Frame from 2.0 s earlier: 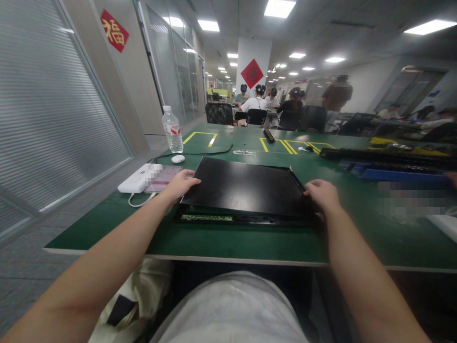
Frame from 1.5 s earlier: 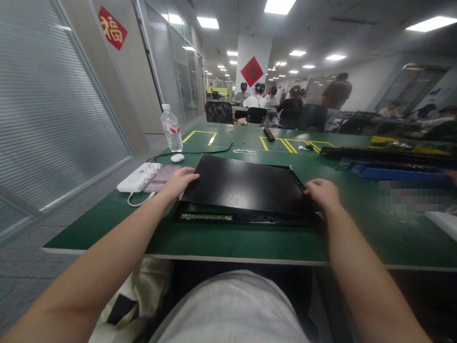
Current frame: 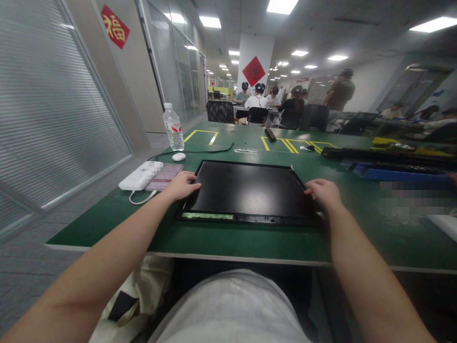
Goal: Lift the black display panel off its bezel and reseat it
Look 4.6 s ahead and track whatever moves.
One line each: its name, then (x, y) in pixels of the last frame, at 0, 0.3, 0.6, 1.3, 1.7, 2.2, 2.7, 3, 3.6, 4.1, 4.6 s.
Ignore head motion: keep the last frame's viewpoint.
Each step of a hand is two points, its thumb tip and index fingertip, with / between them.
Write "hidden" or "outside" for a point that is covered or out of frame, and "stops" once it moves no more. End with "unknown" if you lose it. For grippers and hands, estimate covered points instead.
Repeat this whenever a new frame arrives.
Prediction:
left hand: (200, 185)/(198, 184) (200, 184)/(199, 182) (200, 185)/(199, 183) (203, 204)/(211, 188) (197, 210)/(211, 188) (199, 210)/(215, 188) (204, 202)/(211, 187) (203, 187)/(203, 181) (195, 186)/(203, 183) (194, 186)/(201, 181) (193, 183)/(200, 174)
right hand: (308, 186)/(306, 187) (308, 185)/(305, 186) (308, 186)/(305, 186) (301, 187)/(297, 183) (299, 190)/(293, 187) (299, 189)/(294, 186) (300, 189)/(295, 185) (307, 190)/(302, 188) (308, 197)/(298, 190) stops

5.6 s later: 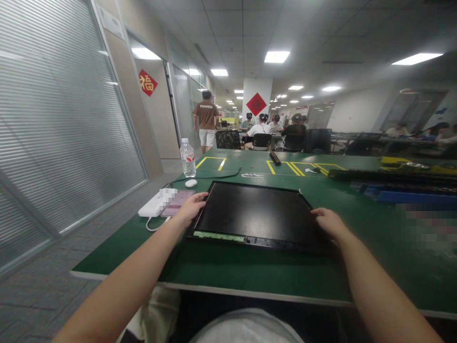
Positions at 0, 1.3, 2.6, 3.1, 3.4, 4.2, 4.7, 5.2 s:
left hand: (207, 205)/(210, 194) (216, 207)/(214, 198) (214, 202)/(213, 192) (213, 205)/(212, 191) (213, 206)/(212, 192) (213, 208)/(213, 192) (215, 205)/(214, 185) (216, 210)/(215, 187)
right hand: (318, 221)/(308, 214) (318, 221)/(308, 216) (314, 216)/(309, 212) (312, 210)/(310, 212) (312, 210)/(312, 210) (312, 210)/(312, 204) stops

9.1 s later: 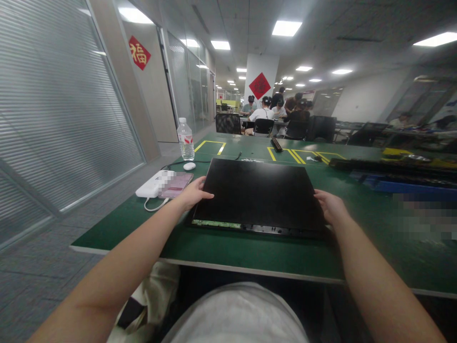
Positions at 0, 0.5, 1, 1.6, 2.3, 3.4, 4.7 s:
left hand: (216, 198)/(213, 178) (216, 197)/(213, 177) (215, 197)/(212, 179) (215, 198)/(212, 180) (215, 197)/(212, 179) (215, 199)/(211, 181) (207, 188)/(207, 172)

